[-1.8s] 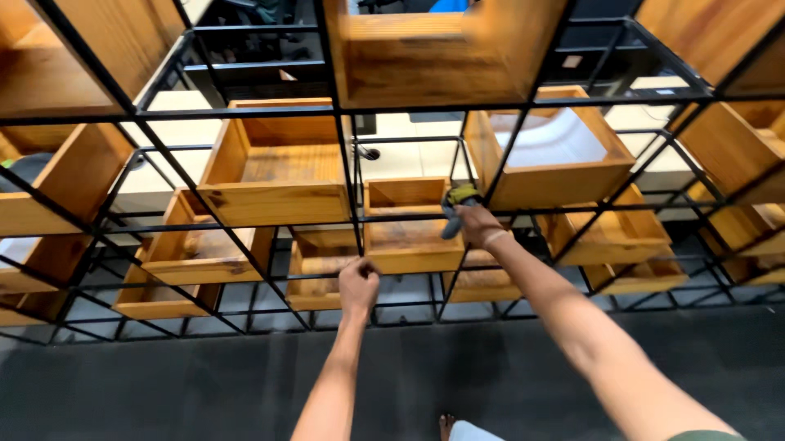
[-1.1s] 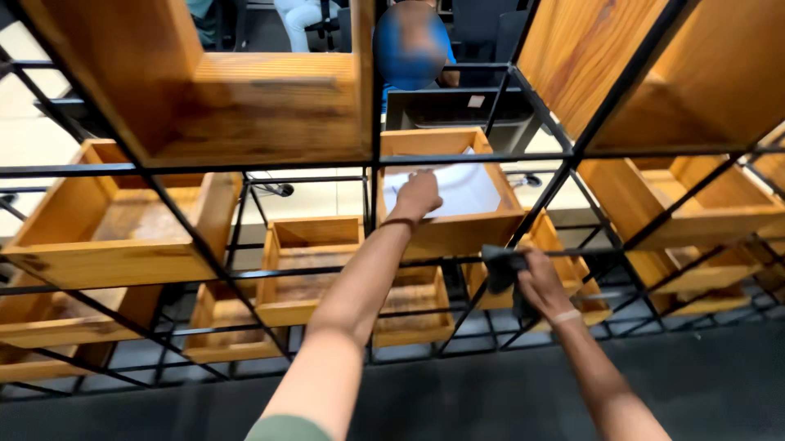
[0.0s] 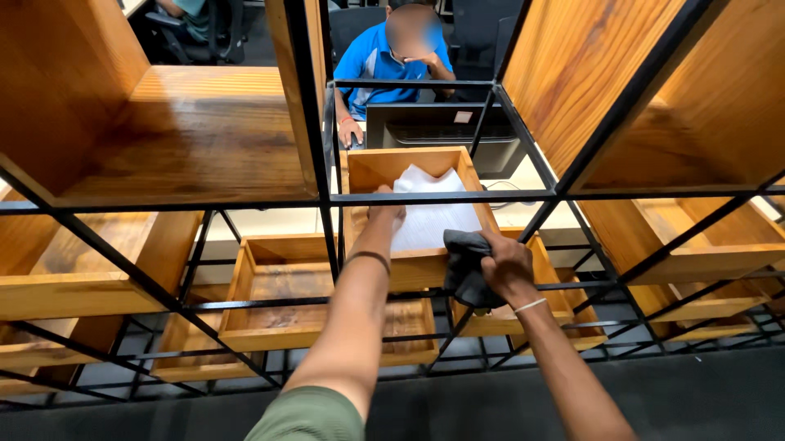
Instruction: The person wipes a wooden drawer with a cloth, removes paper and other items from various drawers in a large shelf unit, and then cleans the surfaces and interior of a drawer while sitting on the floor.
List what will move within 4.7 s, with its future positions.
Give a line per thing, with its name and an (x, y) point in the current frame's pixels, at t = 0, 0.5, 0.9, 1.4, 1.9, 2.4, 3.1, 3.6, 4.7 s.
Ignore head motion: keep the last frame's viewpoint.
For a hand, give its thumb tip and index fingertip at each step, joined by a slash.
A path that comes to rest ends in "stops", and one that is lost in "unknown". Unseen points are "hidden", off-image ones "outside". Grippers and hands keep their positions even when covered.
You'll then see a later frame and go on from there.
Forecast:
gray and yellow cloth: (470, 268) (460, 267) (453, 267) (434, 285) (472, 279) (519, 323) (511, 302) (504, 308) (510, 309)
white paper sheets: (432, 211) (428, 266) (82, 292) (82, 206) (33, 246) stops
square wooden drawer: (417, 218) (417, 218) (417, 218) (417, 218) (417, 218) (389, 203) (387, 216) (377, 211) (392, 299)
left hand: (402, 212)/(392, 204) (416, 255)/(417, 251) (71, 299)/(38, 292) (83, 208)/(55, 224) (403, 269)/(390, 246) (396, 244)/(388, 235) (391, 252)/(385, 245) (383, 257)/(377, 247) (396, 374)/(390, 365)
right hand: (488, 256)/(475, 233) (485, 243)/(483, 228) (470, 257)/(461, 235) (450, 272)/(445, 255) (492, 274)/(486, 264) (545, 314)/(528, 288) (541, 291)/(531, 266) (532, 300)/(518, 275) (534, 307)/(520, 281)

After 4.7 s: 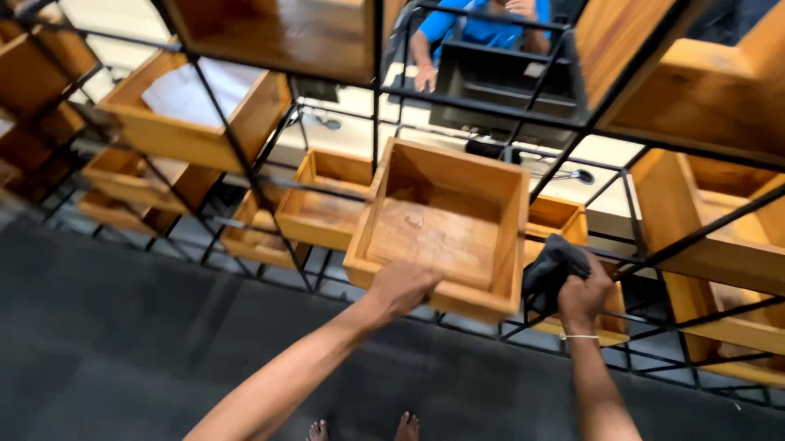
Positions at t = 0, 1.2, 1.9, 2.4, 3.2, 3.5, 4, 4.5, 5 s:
gray and yellow cloth: (552, 272) outside outside outside outside outside outside outside outside
square wooden drawer: (442, 229) outside outside outside outside outside outside outside outside
left hand: (428, 295)/(424, 286) outside outside outside outside outside outside outside outside
right hand: (577, 276)/(571, 248) (380, 404)/(365, 413) outside outside outside outside outside outside outside

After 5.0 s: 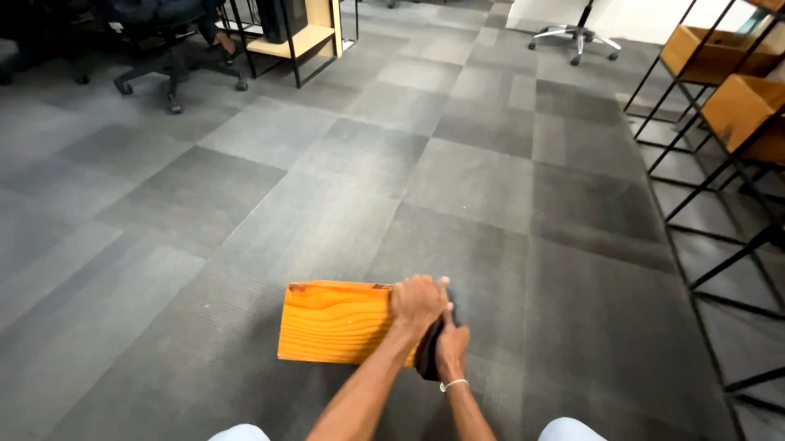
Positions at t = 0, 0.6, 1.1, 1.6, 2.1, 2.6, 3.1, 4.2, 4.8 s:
gray and yellow cloth: (430, 347) (376, 274) (402, 227) (411, 260) (387, 276) (401, 272) (477, 292) (527, 346) (465, 312)
square wooden drawer: (353, 323) (379, 297) (339, 252) (333, 266) (315, 293) (337, 270) (397, 286) (411, 307) (403, 378)
left hand: (446, 279)/(427, 296) (317, 236)/(316, 249) (370, 223)/(363, 228) (408, 233)/(389, 242) (305, 244)/(289, 269) (346, 217)/(341, 234) (398, 257)/(364, 257) (489, 290)/(476, 293) outside/(476, 440)
right hand: (454, 305)/(445, 326) (352, 274)/(365, 251) (389, 228)/(410, 224) (408, 243)/(400, 252) (383, 268)/(386, 254) (391, 278)/(414, 274) (453, 291)/(478, 289) (534, 309)/(545, 323) (472, 322)/(468, 291)

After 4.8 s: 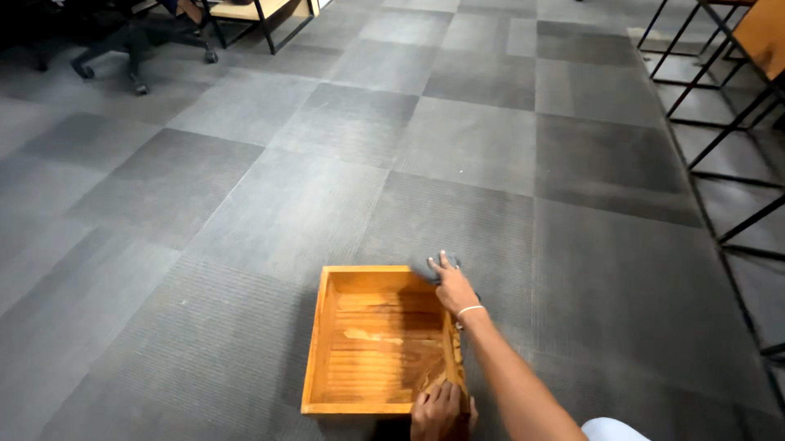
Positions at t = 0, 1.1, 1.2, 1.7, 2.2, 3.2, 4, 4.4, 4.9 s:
gray and yellow cloth: (442, 273) (339, 225) (319, 220) (306, 322) (316, 315) (339, 261) (328, 311) (400, 310) (331, 225)
square wooden drawer: (383, 341) (367, 278) (364, 268) (365, 275) (372, 263) (358, 251) (360, 264) (357, 279) (367, 285)
left hand: (467, 399)/(455, 393) (297, 276)/(296, 289) (292, 267)/(296, 281) (319, 272)/(305, 290) (315, 280)/(310, 268) (311, 248)/(304, 247) (307, 268)/(298, 253) (301, 282)/(294, 269) (300, 288)/(288, 274)
right hand: (449, 282)/(444, 253) (324, 244)/(320, 220) (308, 239)/(299, 220) (317, 343)/(291, 345) (343, 335)/(322, 334) (343, 247)/(341, 239) (346, 316)/(346, 315) (409, 299)/(408, 294) (341, 252)/(316, 241)

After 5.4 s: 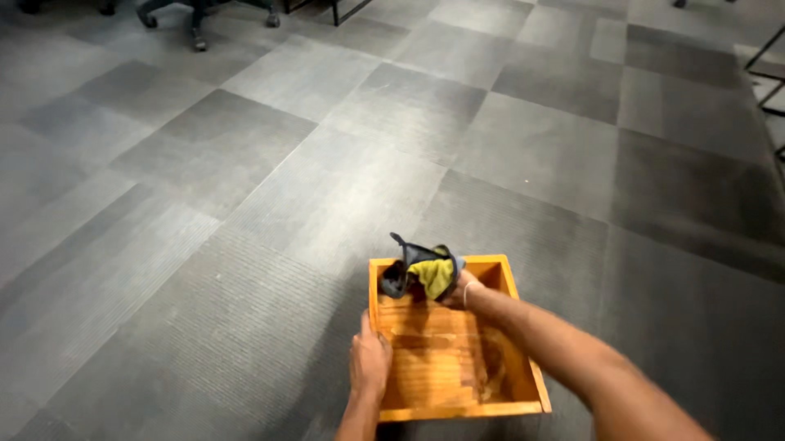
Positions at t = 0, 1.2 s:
gray and yellow cloth: (421, 269) (416, 399)
right hand: (437, 295)/(428, 281) (398, 380)/(400, 384)

